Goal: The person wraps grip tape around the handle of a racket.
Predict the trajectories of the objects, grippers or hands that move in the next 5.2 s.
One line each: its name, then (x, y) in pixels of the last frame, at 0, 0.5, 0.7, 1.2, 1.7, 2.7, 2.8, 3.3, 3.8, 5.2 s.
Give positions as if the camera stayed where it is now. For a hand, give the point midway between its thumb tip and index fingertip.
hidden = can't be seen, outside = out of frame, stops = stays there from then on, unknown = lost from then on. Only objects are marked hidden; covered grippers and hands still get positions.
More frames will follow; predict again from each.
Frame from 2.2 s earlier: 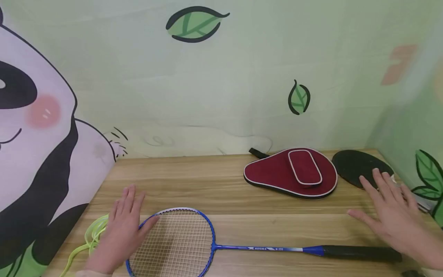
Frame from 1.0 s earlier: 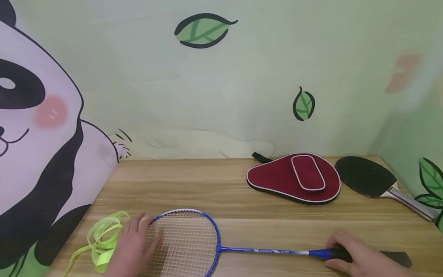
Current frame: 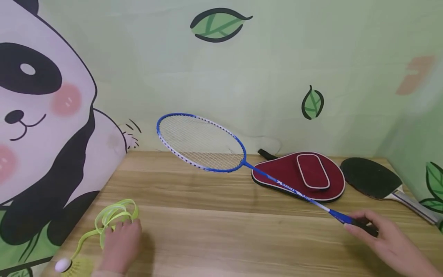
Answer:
blue badminton racket: (285, 187) (271, 175) (260, 168) (229, 138) (206, 127) (187, 147) (186, 148) (191, 144) (193, 143) (199, 151)
neon yellow grip tape: (115, 217) (121, 220) (138, 218) (221, 198) (210, 201) (239, 210) (238, 205) (238, 205) (240, 209) (244, 211)
left hand: (140, 229) (161, 214) (184, 194) (222, 169) (245, 166) (240, 170) (238, 171) (237, 169) (238, 169) (241, 180)
right hand: (332, 214) (315, 204) (303, 198) (273, 183) (259, 179) (272, 172) (278, 169) (272, 179) (272, 188) (260, 201)

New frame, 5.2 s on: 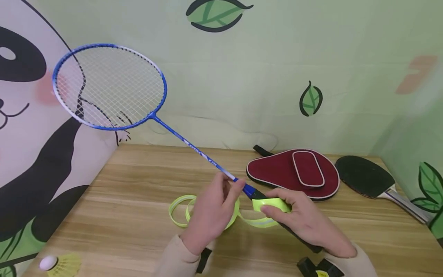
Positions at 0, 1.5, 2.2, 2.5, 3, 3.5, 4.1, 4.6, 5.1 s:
blue badminton racket: (193, 147) (179, 188) (180, 192) (179, 193) (183, 197) (182, 197) (184, 199) (181, 199) (172, 195)
neon yellow grip tape: (240, 213) (258, 212) (262, 211) (261, 213) (261, 213) (261, 212) stops
left hand: (237, 178) (255, 167) (256, 175) (255, 174) (258, 181) (256, 182) (260, 178) (257, 177) (253, 175)
right hand: (256, 200) (266, 181) (262, 183) (260, 185) (263, 187) (263, 188) (263, 188) (262, 185) (259, 187)

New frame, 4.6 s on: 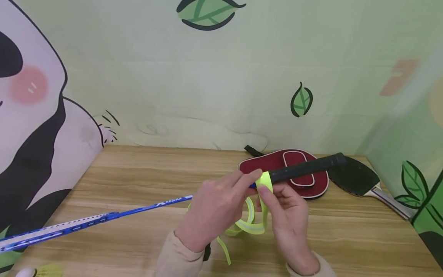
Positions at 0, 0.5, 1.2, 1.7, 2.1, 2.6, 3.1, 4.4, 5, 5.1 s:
blue badminton racket: (172, 202) (163, 199) (161, 201) (174, 205) (175, 198) (172, 200) (175, 204) (167, 204) (168, 214) (168, 215)
left hand: (251, 178) (246, 176) (248, 180) (248, 186) (251, 184) (248, 179) (247, 185) (242, 182) (245, 187) (246, 186)

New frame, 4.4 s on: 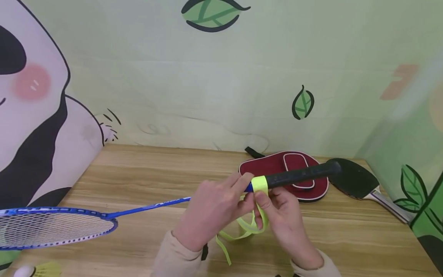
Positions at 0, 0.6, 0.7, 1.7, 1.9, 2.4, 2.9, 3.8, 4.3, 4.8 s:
blue badminton racket: (169, 203) (169, 213) (169, 214) (176, 194) (176, 196) (178, 193) (177, 193) (181, 191) stops
left hand: (244, 182) (246, 187) (247, 186) (252, 184) (253, 185) (251, 186) (248, 186) (252, 184) stops
right hand: (249, 188) (250, 184) (250, 185) (254, 189) (255, 188) (258, 190) (256, 190) (255, 186) (259, 184) (262, 185)

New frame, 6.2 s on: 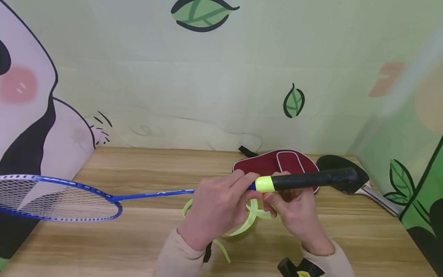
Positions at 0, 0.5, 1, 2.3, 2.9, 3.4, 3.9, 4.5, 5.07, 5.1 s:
blue badminton racket: (172, 193) (173, 199) (178, 195) (178, 193) (179, 200) (182, 196) (192, 166) (193, 169) (190, 168) (190, 169)
neon yellow grip tape: (255, 207) (256, 206) (261, 205) (259, 204) (258, 203) (261, 205) (270, 203) (279, 207) (278, 201) (278, 201)
left hand: (254, 182) (250, 188) (259, 185) (256, 183) (251, 188) (254, 183) (255, 192) (281, 167) (275, 167) (275, 167)
right hand: (257, 185) (259, 178) (262, 179) (261, 180) (260, 183) (262, 184) (279, 179) (292, 176) (276, 174) (277, 175)

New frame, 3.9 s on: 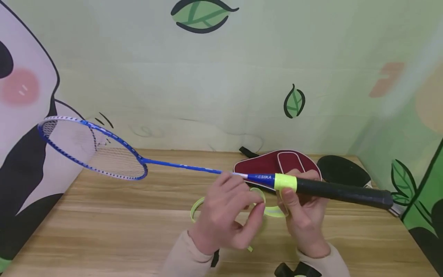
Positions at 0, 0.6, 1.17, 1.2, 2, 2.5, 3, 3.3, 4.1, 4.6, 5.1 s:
blue badminton racket: (192, 168) (193, 171) (190, 170) (189, 171) (184, 173) (185, 172) (180, 177) (184, 172) (181, 169) (184, 158) (182, 161)
neon yellow grip tape: (270, 205) (279, 209) (278, 202) (278, 203) (276, 199) stops
left hand: (254, 194) (281, 168) (275, 169) (275, 169) (271, 164) (273, 164) (268, 170) (270, 171) (268, 164) stops
right hand: (279, 181) (292, 177) (276, 176) (276, 176) (275, 173) (280, 174) (276, 172) (279, 173) (276, 172) (278, 178) (276, 177)

